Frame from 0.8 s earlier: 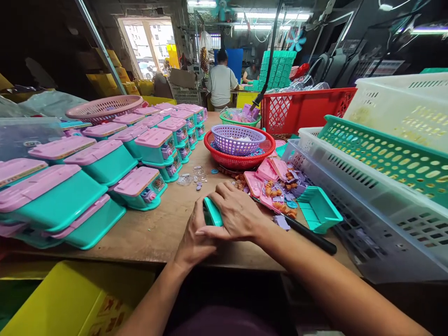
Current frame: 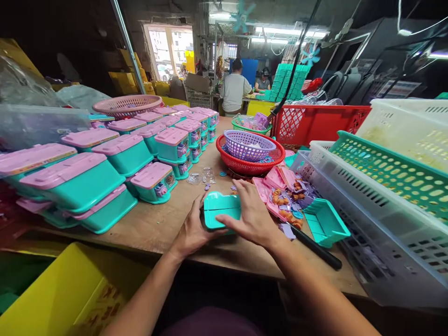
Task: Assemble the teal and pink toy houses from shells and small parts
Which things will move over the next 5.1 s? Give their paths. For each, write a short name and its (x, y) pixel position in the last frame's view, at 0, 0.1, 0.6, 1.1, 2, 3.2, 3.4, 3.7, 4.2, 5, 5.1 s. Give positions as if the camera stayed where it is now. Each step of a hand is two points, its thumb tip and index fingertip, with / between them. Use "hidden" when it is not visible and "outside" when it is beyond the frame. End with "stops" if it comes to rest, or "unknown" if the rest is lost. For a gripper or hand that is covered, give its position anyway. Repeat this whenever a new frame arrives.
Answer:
teal toy house shell: (221, 212) (219, 212) (229, 209) (223, 221) (226, 204) (225, 205) (225, 205) (226, 204) (224, 203) (218, 215) (214, 230)
small black-handled hammer: (301, 235) (301, 235) (301, 235) (301, 235) (287, 212) (283, 202) (277, 208) (275, 195) (267, 202) (254, 218) (254, 218)
left hand: (223, 227)/(207, 193) (223, 223)/(211, 195) (217, 223)/(215, 206) (222, 243)/(214, 198) (223, 209)/(227, 188) (222, 210)/(228, 191) (224, 210)/(228, 190) (223, 215)/(228, 190) (222, 214)/(226, 189) (182, 211)/(206, 188) (191, 208)/(217, 209)
right hand: (213, 217)/(228, 182) (196, 241)/(209, 187) (189, 225)/(205, 207) (258, 231)/(259, 208) (295, 218)/(297, 231) (297, 216)/(278, 199) (291, 218)/(271, 204) (283, 204)/(266, 191) (274, 210)/(263, 197) (228, 229)/(219, 215) (229, 245)/(214, 241)

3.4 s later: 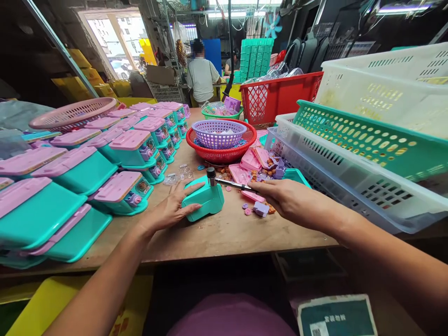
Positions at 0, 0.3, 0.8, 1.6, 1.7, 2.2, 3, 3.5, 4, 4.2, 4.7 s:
teal toy house shell: (203, 198) (204, 197) (201, 196) (192, 210) (190, 225) (194, 223) (195, 213) (197, 214) (196, 211) (181, 221) (181, 217)
small black-handled hammer: (251, 189) (247, 178) (244, 186) (236, 204) stops
left hand: (201, 204)/(204, 183) (202, 209)/(204, 183) (201, 207)/(201, 182) (143, 216)/(178, 186) (159, 211)/(194, 204) (183, 236)/(183, 204) (179, 208)/(187, 203) (182, 214)/(183, 205) (172, 217)/(184, 202) (138, 237)/(172, 195) (162, 213)/(168, 207)
right hand: (263, 196)/(245, 188) (254, 185)/(238, 176) (251, 192)/(240, 182) (206, 221)/(190, 211) (209, 236)/(188, 237) (206, 217)/(203, 188) (188, 247)/(195, 233) (189, 245)/(193, 234) (200, 228)/(199, 232) (177, 220)/(179, 217) (178, 252)/(187, 190)

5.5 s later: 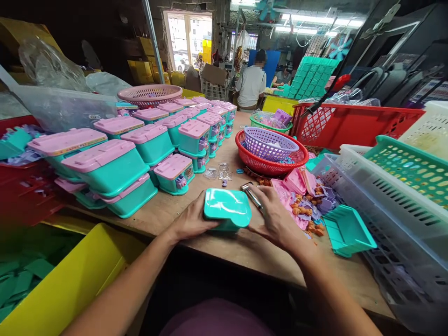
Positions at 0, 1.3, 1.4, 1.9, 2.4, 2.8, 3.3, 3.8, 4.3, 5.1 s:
teal toy house shell: (227, 210) (235, 231) (236, 229) (235, 221) (235, 221) (234, 216) (236, 215) (227, 210) (235, 214) (230, 213)
small black-handled hammer: (262, 208) (286, 237) (286, 234) (287, 223) (264, 223) (297, 261) (279, 259) (270, 234) (280, 254) (272, 234)
left hand: (222, 224)/(218, 194) (226, 208)/(223, 211) (228, 205)/(220, 200) (235, 244)/(236, 241) (235, 245)/(236, 242) (237, 239)/(236, 238) (237, 237)/(231, 242) (214, 230)/(224, 230) (211, 235)/(215, 204) (229, 229)/(213, 183)
right hand: (243, 226)/(248, 188) (304, 254)/(284, 232) (306, 252)/(288, 231) (311, 242)/(294, 221) (277, 234)/(261, 213) (340, 311)/(314, 265) (313, 307)/(292, 269) (276, 246)/(275, 229) (241, 216)/(252, 198) (265, 235)/(269, 223)

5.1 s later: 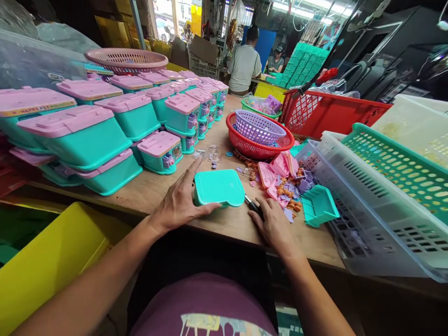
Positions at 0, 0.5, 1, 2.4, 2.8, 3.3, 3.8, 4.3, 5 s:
teal toy house shell: (219, 189) (220, 191) (220, 191) (213, 198) (209, 189) (204, 179) (214, 184) (221, 196) (219, 190)
small black-handled hammer: (257, 209) (278, 184) (255, 189) (249, 187) stops
clear plastic window piece: (214, 154) (214, 154) (214, 154) (214, 154) (219, 156) (240, 202) (238, 205) (242, 204) (255, 205)
left hand: (218, 203)/(203, 159) (216, 185)/(209, 185) (215, 186)/(207, 181) (214, 224)/(229, 192) (213, 208)/(212, 184) (206, 198)/(203, 198) (225, 198)/(216, 190) (208, 194)/(210, 190) (229, 182)/(218, 182)
right hand: (251, 210)/(254, 201) (285, 204)/(277, 188) (262, 200)/(252, 187) (228, 161)/(225, 162) (220, 161)/(221, 152) (247, 196)/(236, 191) (240, 205)/(233, 198) (241, 210)/(238, 196) (257, 197)/(251, 193)

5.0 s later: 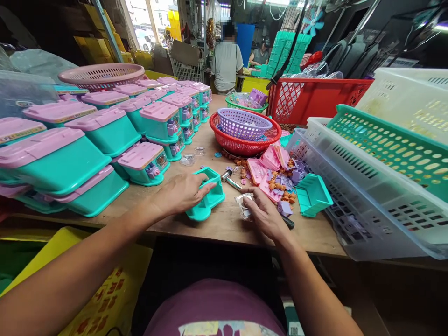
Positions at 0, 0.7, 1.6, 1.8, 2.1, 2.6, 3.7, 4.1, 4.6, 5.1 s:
teal toy house shell: (206, 194) (206, 197) (210, 205) (209, 204) (209, 204) (211, 205) (212, 205) (213, 205) stops
clear plastic window piece: (244, 205) (235, 204) (238, 200) (234, 197) (234, 197) (236, 197) (233, 195) (233, 191) (235, 195) (232, 199)
left hand: (214, 185)/(205, 186) (217, 201)/(206, 199) (220, 194)/(215, 197) (218, 194)/(215, 196) (216, 193)/(215, 195) (216, 194)/(215, 197) (218, 194)/(216, 198) (220, 194)/(216, 199) (226, 203)/(222, 198) (234, 221)/(223, 207)
right hand: (244, 197)/(240, 192) (239, 251)/(237, 199) (241, 192)/(238, 196) (238, 190)/(234, 194) (236, 189)/(233, 191) (239, 191)/(235, 193) (236, 192)/(233, 193) (240, 194)/(232, 195) (230, 204)/(232, 183) (223, 215)/(225, 185)

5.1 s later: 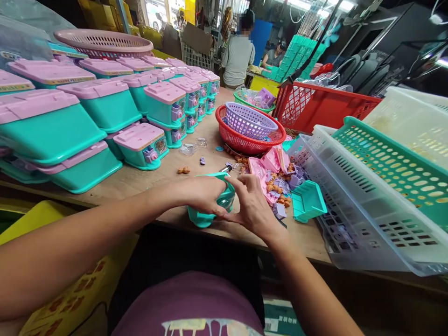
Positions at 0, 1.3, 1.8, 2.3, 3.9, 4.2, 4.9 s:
teal toy house shell: (211, 201) (210, 194) (208, 191) (207, 194) (224, 190) (223, 192) (225, 195)
right hand: (219, 209)/(225, 179) (215, 201)/(228, 182) (220, 194)/(227, 172) (233, 183)/(233, 170) (235, 182)/(238, 182) (236, 190)/(236, 185) (236, 191)/(240, 192)

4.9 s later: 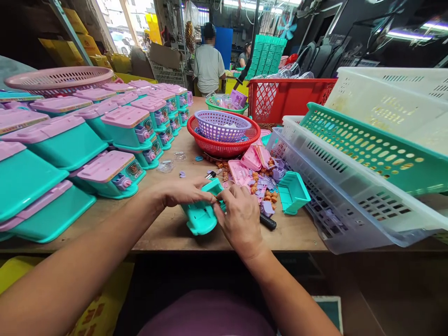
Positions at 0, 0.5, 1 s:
clear plastic window piece: hidden (235, 199) (220, 201)
left hand: (219, 204)/(216, 199) (217, 207)/(218, 200) (219, 214)/(220, 205)
right hand: (216, 201)/(220, 201) (245, 189)/(243, 187) (222, 203)/(220, 198)

